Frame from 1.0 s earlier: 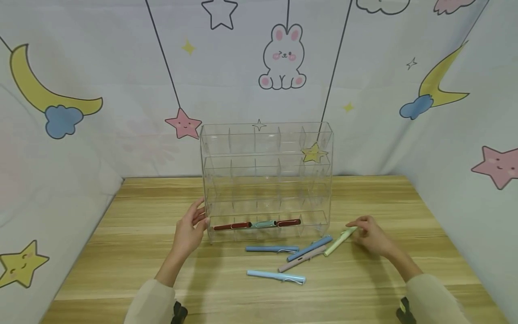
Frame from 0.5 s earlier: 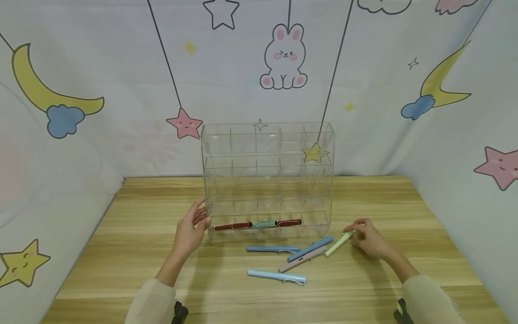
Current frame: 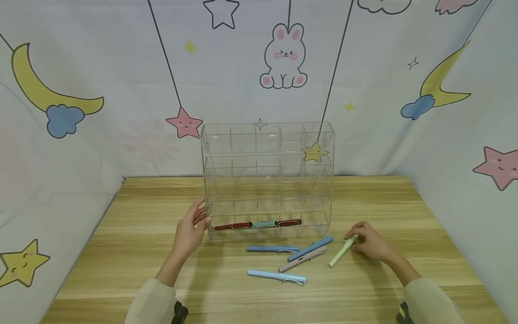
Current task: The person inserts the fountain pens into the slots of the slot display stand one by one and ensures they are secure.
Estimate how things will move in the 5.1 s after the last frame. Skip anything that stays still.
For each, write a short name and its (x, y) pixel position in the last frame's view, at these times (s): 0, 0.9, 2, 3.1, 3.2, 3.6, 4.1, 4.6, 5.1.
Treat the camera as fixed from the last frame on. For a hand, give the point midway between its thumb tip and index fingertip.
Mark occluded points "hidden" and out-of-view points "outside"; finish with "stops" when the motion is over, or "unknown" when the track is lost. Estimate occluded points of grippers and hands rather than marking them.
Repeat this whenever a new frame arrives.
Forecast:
pale green fountain pen: (343, 251) (342, 256) (337, 234) (321, 222) (320, 222) (314, 222) stops
right hand: (342, 242) (343, 250) (342, 234) (322, 222) (320, 222) (311, 222) (305, 222) (311, 219) (317, 222)

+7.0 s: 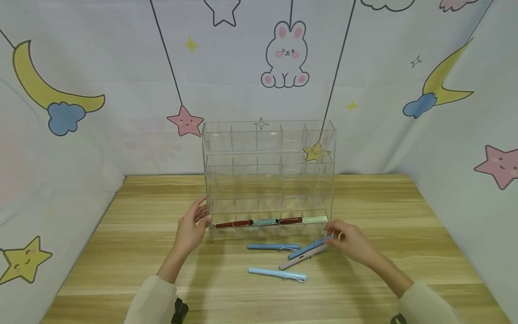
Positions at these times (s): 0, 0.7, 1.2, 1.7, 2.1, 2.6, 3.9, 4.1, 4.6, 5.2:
light blue fountain pen: (278, 274) (278, 274) (278, 274) (278, 277) (282, 278) (287, 277) (340, 229) (346, 223) (344, 217) (332, 219)
right hand: (319, 236) (295, 273) (291, 278) (292, 279) (298, 277) (305, 268) (357, 219) (364, 213) (361, 210) (340, 215)

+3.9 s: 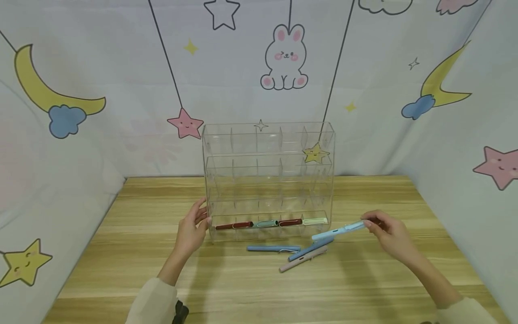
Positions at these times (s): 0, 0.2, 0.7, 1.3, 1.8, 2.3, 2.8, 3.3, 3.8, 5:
light blue fountain pen: (340, 230) (345, 224) (344, 218) (332, 221) stops
right hand: (356, 220) (363, 215) (360, 211) (340, 216) (333, 216) (334, 217) (334, 219) (336, 219) (338, 225) (315, 254)

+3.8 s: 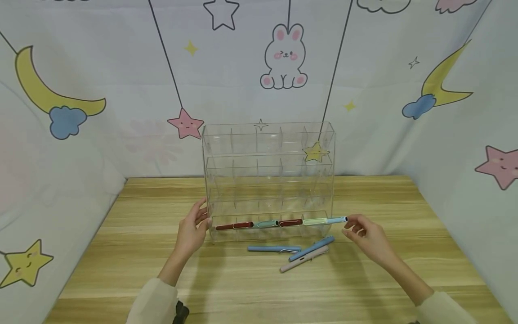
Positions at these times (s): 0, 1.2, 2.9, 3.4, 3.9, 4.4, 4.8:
dusty pink fountain pen: (304, 259) (304, 259) (306, 270) (304, 268) (302, 269) (302, 268) (305, 265)
right hand: (338, 225) (316, 254) (315, 263) (315, 265) (314, 267) (316, 265) (316, 258)

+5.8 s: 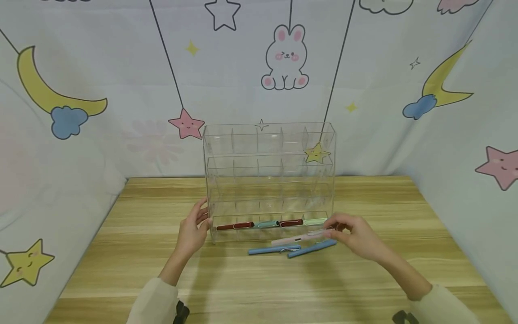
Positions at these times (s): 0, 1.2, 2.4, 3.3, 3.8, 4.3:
dusty pink fountain pen: (302, 238) (291, 202) (255, 195) (236, 197) (232, 197) (231, 199)
right hand: (318, 231) (306, 199) (265, 193) (246, 192) stops

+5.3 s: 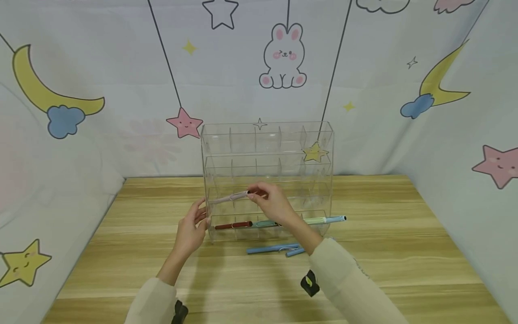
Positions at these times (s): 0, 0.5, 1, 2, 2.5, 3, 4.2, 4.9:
medium blue fountain pen: (298, 252) (298, 252) (298, 252) (298, 252) (298, 252) (298, 252) (312, 245) (314, 254)
right hand: (243, 193) (244, 192) (250, 193) (267, 219) (285, 238) (310, 244) (319, 242) (320, 246)

